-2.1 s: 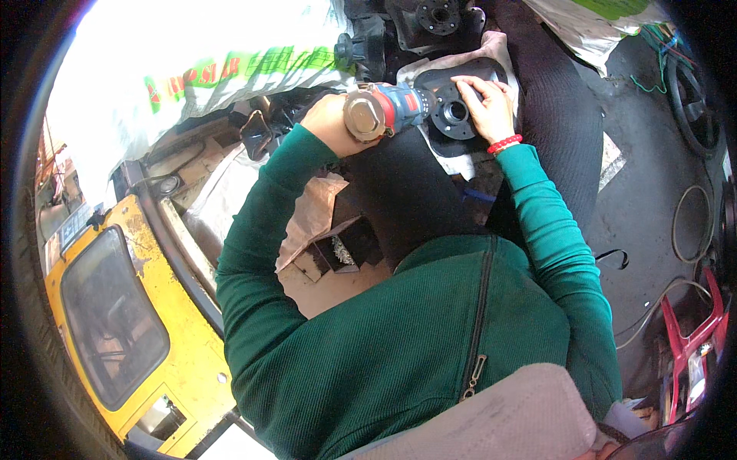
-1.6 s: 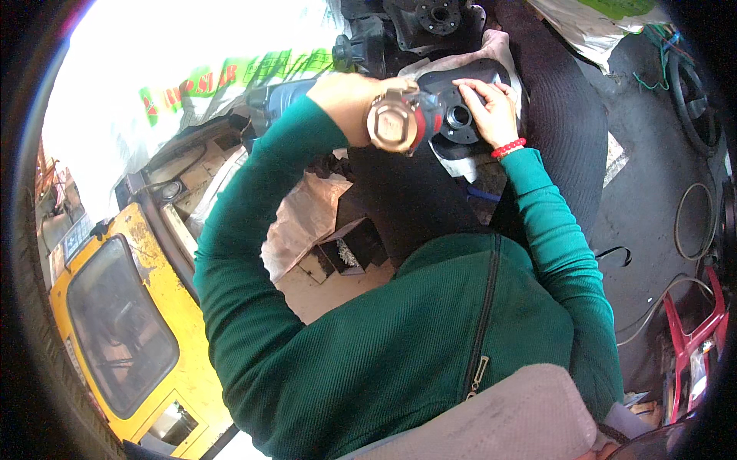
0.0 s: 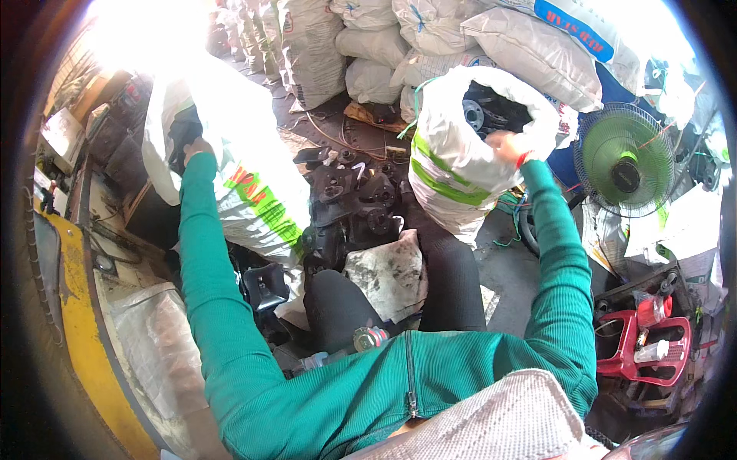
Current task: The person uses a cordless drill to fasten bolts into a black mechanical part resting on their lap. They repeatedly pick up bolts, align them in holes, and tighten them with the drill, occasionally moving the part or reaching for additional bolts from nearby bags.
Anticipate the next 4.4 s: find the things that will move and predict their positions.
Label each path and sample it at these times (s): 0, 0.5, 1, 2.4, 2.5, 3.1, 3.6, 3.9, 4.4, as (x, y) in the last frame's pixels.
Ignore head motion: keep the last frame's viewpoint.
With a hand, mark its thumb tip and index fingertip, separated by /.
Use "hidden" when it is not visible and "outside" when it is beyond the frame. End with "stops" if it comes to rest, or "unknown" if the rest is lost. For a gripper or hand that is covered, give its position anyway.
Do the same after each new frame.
black plastic horn body: hidden (193, 117) (192, 124) (366, 241) (378, 265) (392, 283) (385, 283) stops
round black flange: hidden hidden hidden (461, 245) (439, 253) (398, 279) (387, 280) (391, 273) (395, 271)
left hand: (185, 141)/(181, 139) (214, 149)/(206, 146) (222, 132)/(213, 133) (341, 231)/(339, 227) (359, 250)/(359, 250) (381, 272)/(371, 268) (383, 281)/(367, 274) (299, 310)/(289, 303) (288, 382)/(273, 376)
right hand: (480, 143)/(476, 136) (464, 121)/(472, 106) (476, 109)/(483, 95) (473, 241)/(467, 232) (453, 250)/(448, 240) (407, 269)/(404, 268) (395, 268)/(395, 266) (397, 261)/(396, 261) (407, 250)/(405, 250)

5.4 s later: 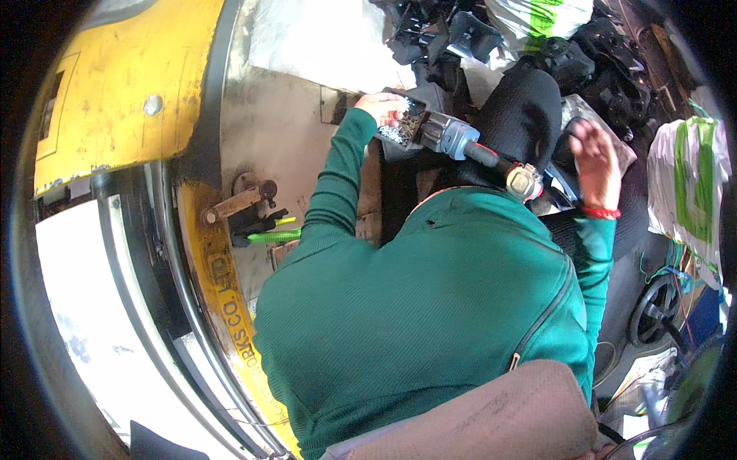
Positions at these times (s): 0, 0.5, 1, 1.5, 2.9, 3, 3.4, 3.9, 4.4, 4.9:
blue and red cordless drill: (502, 168) (502, 168) (502, 168) (502, 168) (502, 168) (502, 168) (502, 168) (502, 168) (510, 175) (576, 100)
left hand: (402, 105)/(403, 103) (574, 201)/(577, 195) (583, 134)/(581, 132) (582, 143)/(580, 137) (574, 126)/(574, 124) (575, 127)/(575, 125) (578, 130)/(576, 130) (573, 133)/(570, 129) (493, 181)/(520, 154) (565, 123)/(564, 112)
right hand: (604, 138)/(588, 123) (585, 173)/(574, 164) (597, 192)/(592, 183) (595, 167)/(587, 174) (592, 156)/(586, 163) (591, 156)/(584, 162) (585, 161)/(577, 173) (588, 166)/(581, 179) stops

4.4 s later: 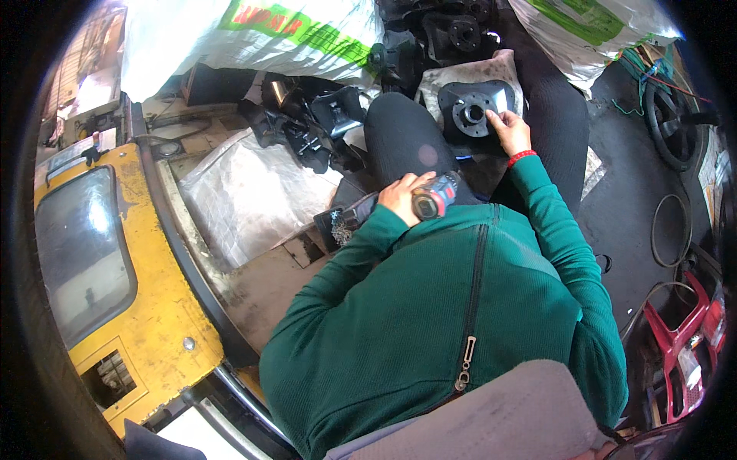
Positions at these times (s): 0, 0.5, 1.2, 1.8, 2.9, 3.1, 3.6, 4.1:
blue and red cordless drill: (428, 200) (401, 101) (407, 92) (425, 93) (438, 208) stops
left hand: (424, 215)/(424, 175) (415, 125)/(409, 115) (418, 116)/(415, 107) (425, 121)/(418, 98) (411, 220)/(433, 185) (444, 161)/(456, 111) (481, 138)/(497, 100) (483, 142)/(495, 95)
right hand: (485, 113)/(496, 124) (483, 114)/(494, 123) (482, 114)/(494, 124) (481, 117)/(493, 129) (516, 141)/(501, 136) (506, 138)/(495, 133) (503, 130)/(496, 131) (504, 129)/(496, 132)

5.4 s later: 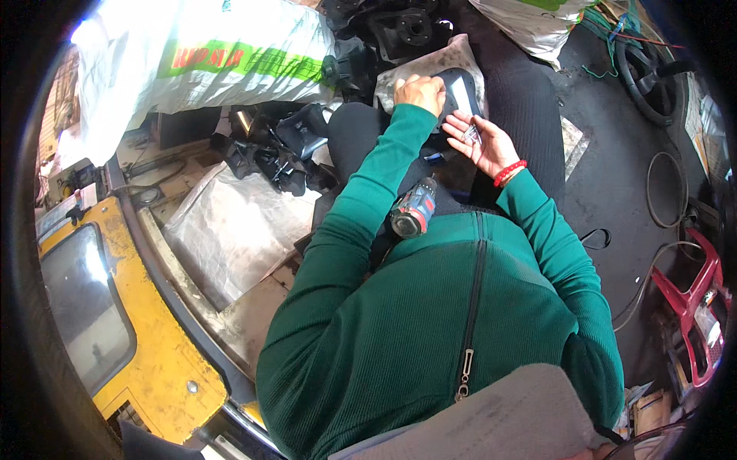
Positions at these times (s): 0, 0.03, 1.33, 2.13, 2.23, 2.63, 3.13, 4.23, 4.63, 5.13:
blue and red cordless drill: (412, 210) (412, 210) (412, 210) (412, 210) (412, 210) (412, 210) (412, 210) (407, 212) (354, 160) (365, 147)
black plastic horn body: (454, 97) (453, 98) (437, 99) (437, 99) (437, 99) (437, 99) (437, 99) (431, 101) stops
left hand: (443, 96)/(440, 91) (443, 95)/(440, 89) (422, 119)/(417, 116) (470, 145)/(469, 137) (470, 143)/(470, 134) (472, 147)/(472, 133) (459, 144)/(453, 131) (393, 229)/(395, 189) (376, 184)/(369, 173) (383, 170)/(364, 151)
right hand: (476, 115)/(454, 115) (477, 114)/(453, 114) (480, 109)/(454, 108) (475, 115)/(448, 115) (474, 115)/(448, 116) (474, 118)/(460, 122) (464, 125)/(456, 128) (447, 85)/(448, 97) (439, 87)/(448, 103) (439, 89)/(447, 104)

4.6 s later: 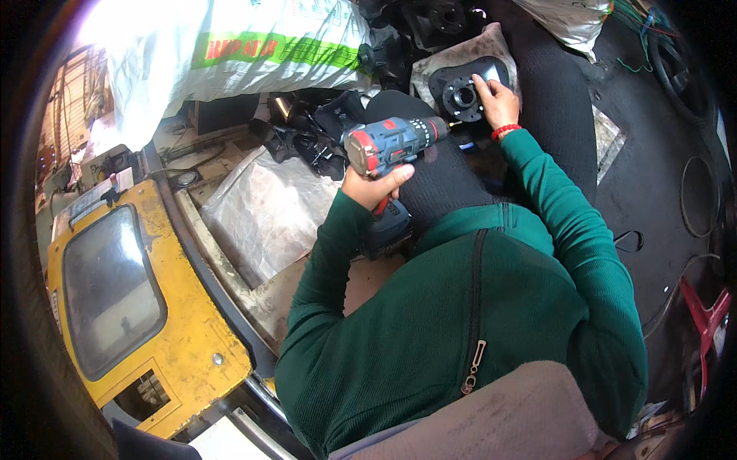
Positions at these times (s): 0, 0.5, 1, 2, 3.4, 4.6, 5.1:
blue and red cordless drill: (388, 149) (399, 137) (407, 132) (408, 114) (437, 75) (437, 116) (446, 103)
left hand: (410, 173)/(404, 162) (418, 160)/(399, 141) (419, 158)/(401, 134) (416, 143)/(406, 119) (429, 113)/(421, 90) (432, 152)/(419, 126) (433, 139)/(424, 114)

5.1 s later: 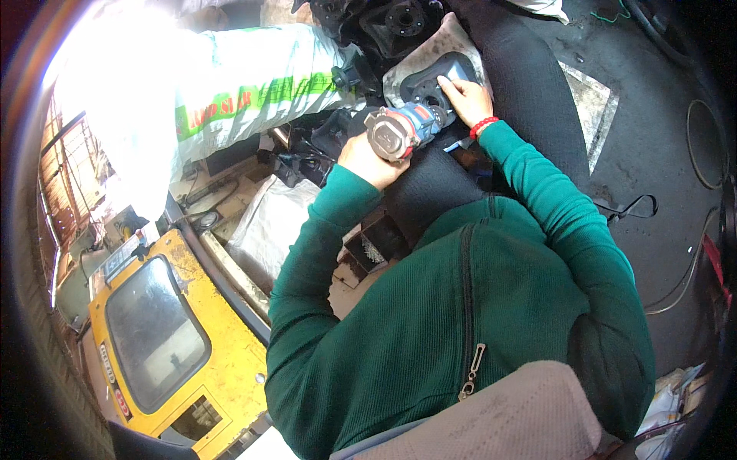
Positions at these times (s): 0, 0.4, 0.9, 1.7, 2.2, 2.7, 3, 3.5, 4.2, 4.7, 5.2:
blue and red cordless drill: (402, 130) (415, 129) (398, 144) (370, 242) stops
black plastic horn body: (438, 86) (438, 95) (440, 91) (388, 36) (392, 23) stops
round black flange: (433, 101) (434, 113) (436, 103) (391, 40) hidden hidden hidden (397, 22) stops
black plastic horn body: hidden hidden hidden hidden hidden (117, 183) (368, 92) (454, 81) (445, 89) (447, 91) (422, 95)
round black flange: hidden hidden hidden hidden hidden hidden hidden hidden (444, 86) (449, 86) (423, 93)
left hand: (406, 159)/(395, 135) (413, 162)/(404, 142) (415, 173)/(402, 153) (146, 177)/(130, 179) (172, 84)/(167, 90) (136, 235)/(130, 227) (332, 115)/(335, 104) (429, 115)/(408, 93) (441, 99)/(425, 83) (439, 94)/(430, 77) (464, 117)/(454, 95)
right hand: (439, 83)/(449, 93) (439, 86)/(458, 104) (436, 82)/(455, 93) (357, 17)/(354, 23) unknown

